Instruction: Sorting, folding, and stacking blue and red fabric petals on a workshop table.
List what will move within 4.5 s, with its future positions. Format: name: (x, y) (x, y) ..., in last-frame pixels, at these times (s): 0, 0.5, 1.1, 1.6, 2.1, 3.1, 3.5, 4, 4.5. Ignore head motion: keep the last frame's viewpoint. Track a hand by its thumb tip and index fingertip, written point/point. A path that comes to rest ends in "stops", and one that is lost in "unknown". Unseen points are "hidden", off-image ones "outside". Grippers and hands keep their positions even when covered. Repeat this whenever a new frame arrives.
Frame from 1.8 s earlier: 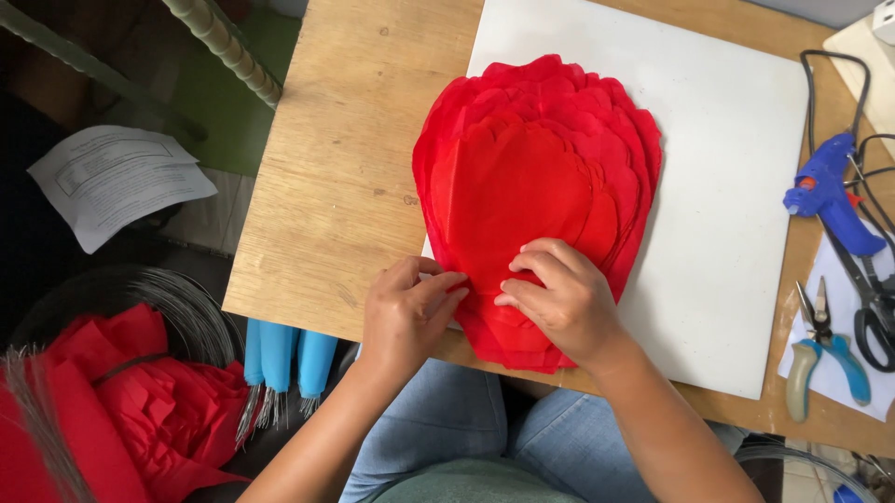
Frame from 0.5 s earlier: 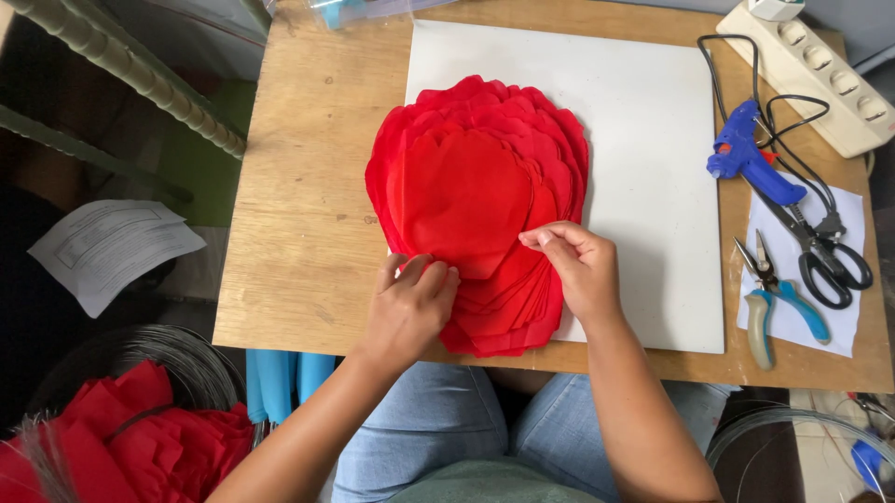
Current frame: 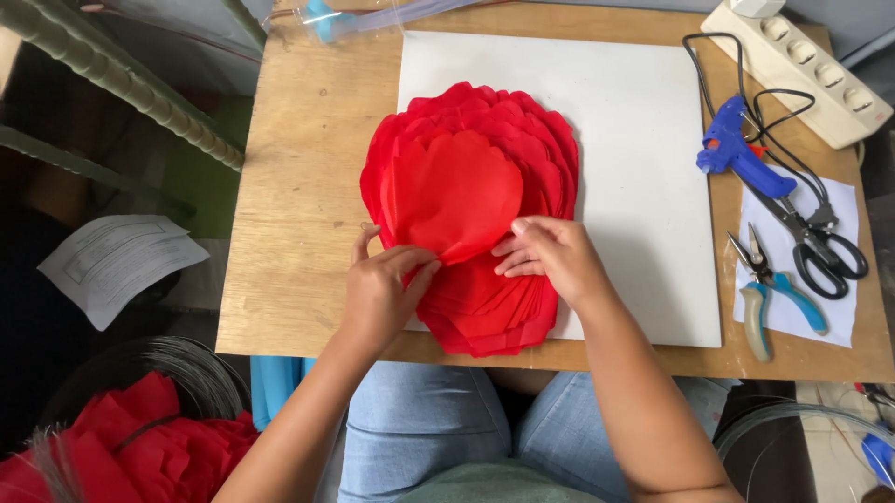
bunch of small bright red fabric petals: (454, 196) (454, 199) (461, 173) (470, 187) (468, 196) (459, 195) (462, 198) (459, 188) (464, 184)
left hand: (435, 262)/(431, 260) (440, 266)/(445, 259) (426, 236)/(430, 235) (427, 247)/(430, 245) (422, 248)/(430, 243) (405, 249)/(413, 254) (407, 253)/(413, 254) (410, 248)/(413, 251) (411, 236)/(413, 244)
right hand: (513, 223)/(502, 235) (490, 196)/(487, 210) (505, 176)/(498, 163) (481, 166)/(466, 150) (432, 163)/(414, 159) (459, 164)/(462, 157) (462, 169)/(461, 154) (446, 273)/(458, 247) (438, 284)/(444, 284)

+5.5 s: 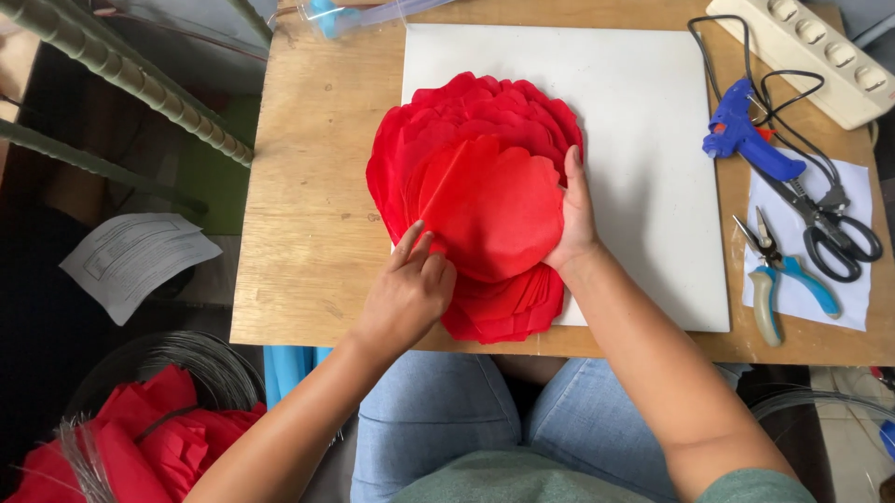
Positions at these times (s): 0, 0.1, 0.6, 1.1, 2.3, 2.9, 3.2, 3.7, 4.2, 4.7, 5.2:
bunch of small bright red fabric petals: (492, 207) (490, 205) (479, 201) (482, 201) (478, 202) (476, 204) (478, 199) (476, 194) (459, 216) (470, 206) (476, 206)
left hand: (437, 259)/(440, 268) (436, 260)/(440, 267) (456, 264)/(453, 273) (451, 265)/(447, 275) (456, 278)/(461, 278) (459, 275)/(461, 279) (464, 269)/(461, 277) (467, 273)/(462, 264) (460, 274)/(463, 271) (458, 269)/(460, 272) (462, 258)/(452, 253)
right hand: (576, 137)/(509, 140) (583, 144)/(512, 145) (498, 201)/(500, 174) (510, 170)/(498, 150) (509, 188)/(520, 127) (516, 184)/(531, 124) (489, 276)/(487, 262) (490, 269)/(489, 267) (446, 179)/(421, 146) (432, 185)/(429, 180) (439, 208)/(424, 193)

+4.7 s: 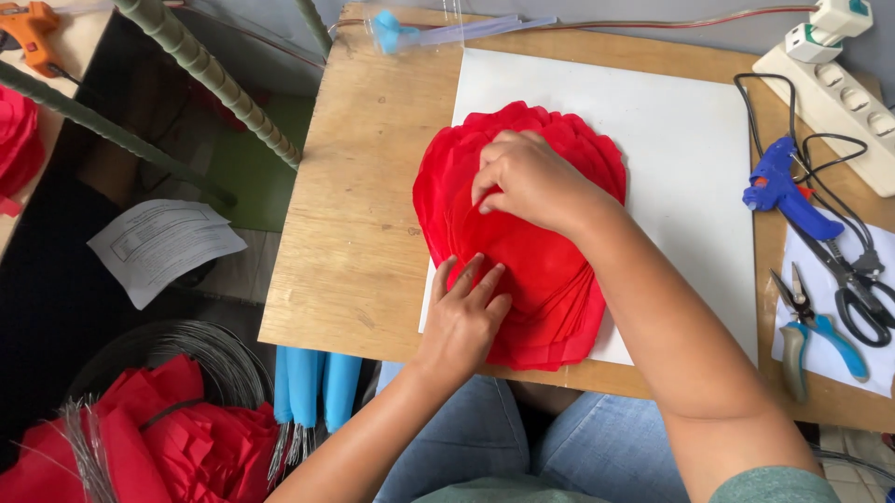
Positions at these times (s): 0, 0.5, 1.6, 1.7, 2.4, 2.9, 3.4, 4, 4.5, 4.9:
bunch of small bright red fabric petals: (520, 235) (527, 235) (535, 227) (538, 228) (530, 233) (531, 225) stops
left hand: (503, 296)/(504, 298) (506, 285)/(495, 279) (510, 295)/(500, 294) (506, 291)/(496, 294) (502, 301)/(498, 305) (499, 298)/(496, 303) (495, 299)/(496, 299) (496, 297)/(496, 297) (496, 292)/(493, 286) (493, 288)/(493, 281)
right hand: (484, 209)/(481, 204) (490, 234)/(477, 217) (563, 228)/(558, 207) (566, 228)/(561, 210) (562, 237)/(560, 208) (565, 230)/(564, 206) (564, 236)/(562, 207) (573, 240)/(620, 197) (519, 287)/(525, 285) (524, 322)/(528, 323)

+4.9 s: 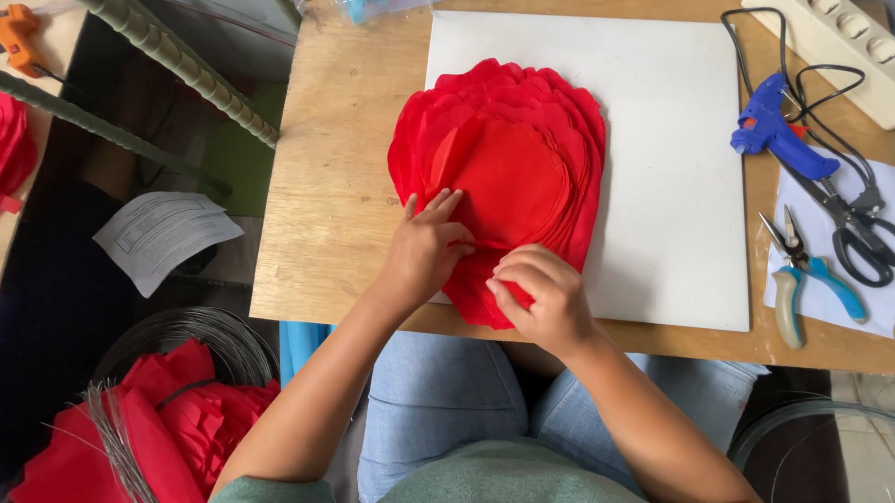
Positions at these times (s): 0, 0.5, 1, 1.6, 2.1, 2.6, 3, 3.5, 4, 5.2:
bunch of small bright red fabric petals: (502, 182) (500, 178) (510, 187) (491, 193) (487, 189) (483, 186) (483, 183) (476, 173) (485, 168) (507, 171)
left hand: (469, 251)/(469, 244) (472, 244)/(473, 232) (483, 261)/(474, 259) (475, 262)/(466, 263) (475, 263)/(471, 257) (470, 262)/(472, 253) (463, 248)/(470, 249) (464, 236)/(468, 234) (468, 231)/(471, 233) (498, 239)/(499, 237)
right hand: (491, 277)/(495, 278) (491, 283)/(482, 280) (542, 210)/(523, 191) (525, 198)/(523, 176) (518, 187)/(523, 157) (522, 175)/(523, 146) (526, 174)/(530, 143) (496, 244)/(496, 228) (549, 224)/(519, 241) (537, 172)/(540, 144)

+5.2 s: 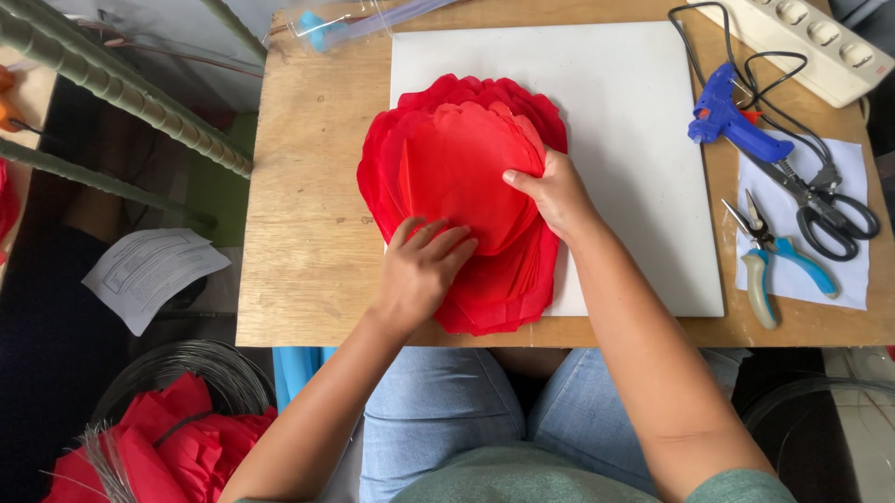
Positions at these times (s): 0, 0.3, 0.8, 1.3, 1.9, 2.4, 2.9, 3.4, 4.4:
bunch of small bright red fabric petals: (470, 179) (477, 181) (475, 187) (471, 186) (471, 191) (468, 182) (473, 191) (461, 173) (486, 189)
left hand: (467, 246)/(468, 244) (475, 260)/(473, 260) (482, 264)/(477, 273) (471, 263)/(476, 266) (473, 265)/(476, 260) (476, 247)/(476, 243) (479, 265)/(485, 257) (462, 247)/(466, 240) (482, 274)/(491, 273)
right hand: (500, 177)/(501, 150) (504, 175)/(507, 149) (502, 181)/(506, 154) (514, 214)/(529, 159) (504, 268)/(502, 257) (504, 237)/(502, 232) (504, 190)/(489, 174) (488, 189)/(485, 163) (549, 209)/(498, 202)

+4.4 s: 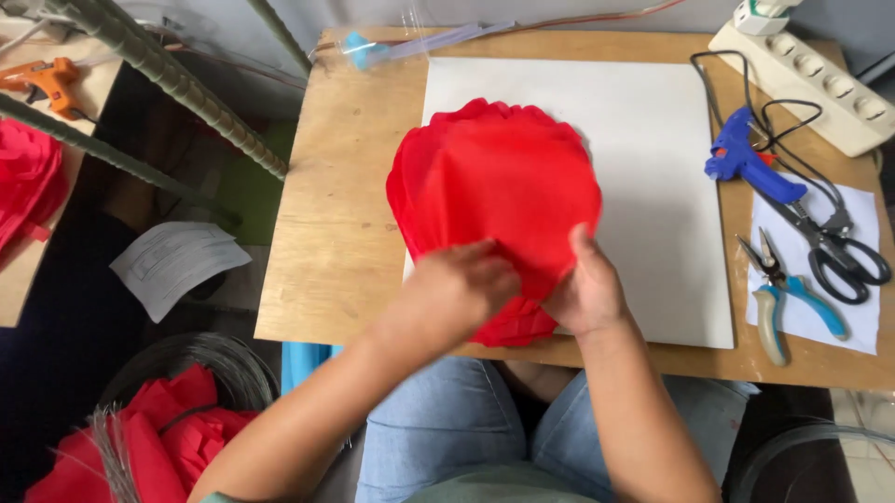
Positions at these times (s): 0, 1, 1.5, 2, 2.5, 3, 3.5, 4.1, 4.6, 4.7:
bunch of small bright red fabric petals: (510, 203) (527, 301) (553, 318) (538, 308) (520, 294) (477, 299) (428, 339) (480, 408) (493, 434) (491, 433)
left hand: (501, 281)/(509, 281) (490, 319)/(512, 311) (510, 330)/(517, 337) (499, 322)/(505, 314) (483, 307)/(493, 284) (466, 289)/(479, 267) (397, 296)/(437, 276) (462, 361)/(490, 361) (503, 373)/(504, 389) (508, 376)/(507, 391)
right hand: (569, 225)/(520, 216) (588, 325)/(618, 294) (497, 293)/(491, 291) (484, 300)/(494, 241) (561, 305)/(560, 272) (507, 342)/(491, 303) (539, 354)/(537, 272) (511, 343)/(501, 335) (518, 390)/(504, 359) (521, 398)/(507, 355)

